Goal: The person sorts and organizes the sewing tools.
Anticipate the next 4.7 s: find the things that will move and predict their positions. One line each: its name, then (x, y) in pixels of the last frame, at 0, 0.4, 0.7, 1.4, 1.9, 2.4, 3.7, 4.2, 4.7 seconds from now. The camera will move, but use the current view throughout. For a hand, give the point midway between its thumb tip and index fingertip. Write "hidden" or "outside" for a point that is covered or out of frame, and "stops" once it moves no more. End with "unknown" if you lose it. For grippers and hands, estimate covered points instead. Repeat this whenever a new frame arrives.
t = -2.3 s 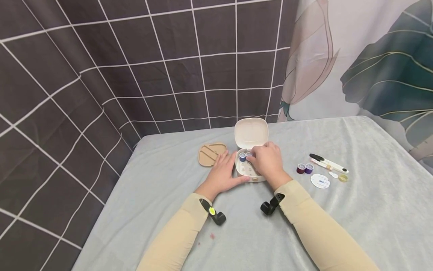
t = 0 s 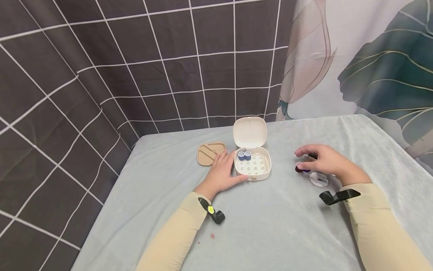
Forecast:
dark red thread spool: (298, 168) (299, 167) (299, 167) (292, 157) (271, 150) (255, 151) (242, 160) stops
right hand: (300, 161) (303, 167) (302, 168) (294, 157) (274, 149) (257, 149) (244, 160) stops

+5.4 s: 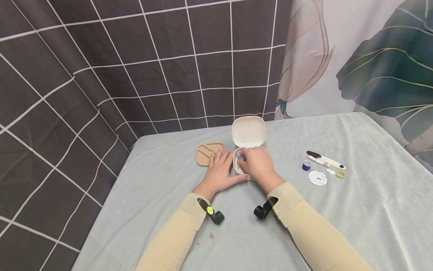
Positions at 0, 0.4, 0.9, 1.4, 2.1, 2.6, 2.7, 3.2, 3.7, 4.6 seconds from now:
purple thread spool: (306, 165) (306, 165) (306, 165) (306, 165) (306, 165) (306, 165) (306, 165) (301, 157) (274, 147) (251, 156)
right hand: (243, 159) (244, 160) (253, 148) (285, 138) (305, 156) (307, 164) (307, 164) (301, 155) (277, 146) (252, 155)

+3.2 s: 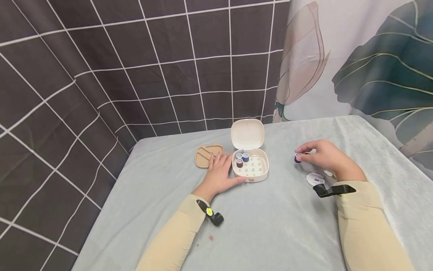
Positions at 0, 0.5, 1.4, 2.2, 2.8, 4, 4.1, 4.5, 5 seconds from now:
purple thread spool: (298, 158) (273, 149) (250, 158) (246, 161) stops
right hand: (299, 156) (275, 147) (251, 157) (247, 161) (247, 160) (247, 161) (247, 161) (248, 161) (257, 147)

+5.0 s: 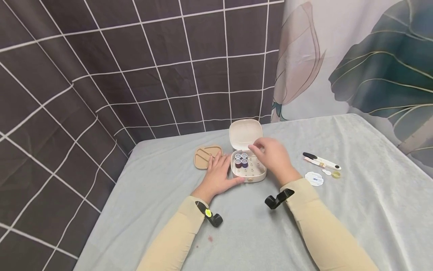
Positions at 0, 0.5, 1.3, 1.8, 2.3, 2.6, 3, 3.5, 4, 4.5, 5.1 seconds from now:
tan insert tray: (208, 157) (208, 157) (208, 157) (210, 157) (210, 157) (210, 157) (213, 157) (221, 155) (230, 161) (239, 162) (248, 163)
left hand: (241, 166) (241, 166) (228, 162) (211, 158) (216, 163) (216, 163) (218, 162) (224, 161) (236, 168) (245, 171) (255, 171)
right hand: (254, 148) (263, 154) (259, 167) stops

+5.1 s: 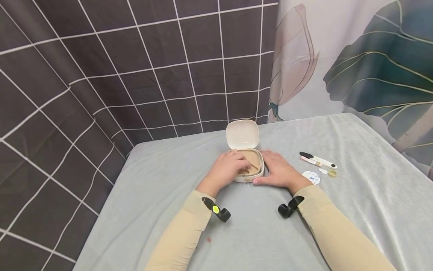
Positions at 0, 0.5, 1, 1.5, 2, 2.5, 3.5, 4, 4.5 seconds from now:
left hand: (252, 170) (255, 171) (254, 166) (238, 161) (240, 166) stops
right hand: (257, 167) (257, 167) (257, 167) (257, 167) (257, 167) (261, 165) (315, 153) (318, 160) (318, 157)

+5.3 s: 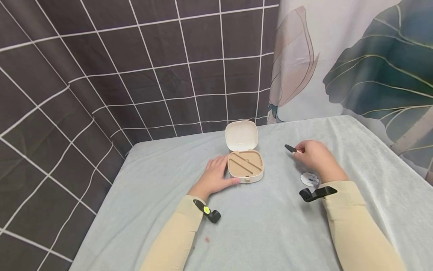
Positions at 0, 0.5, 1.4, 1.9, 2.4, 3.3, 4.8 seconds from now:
white thread snips with black cap: (300, 153) (284, 150) (257, 153) (248, 159) (246, 161) stops
right hand: (300, 153) (286, 149) (258, 155) (251, 161) (249, 164) (244, 159) (271, 143)

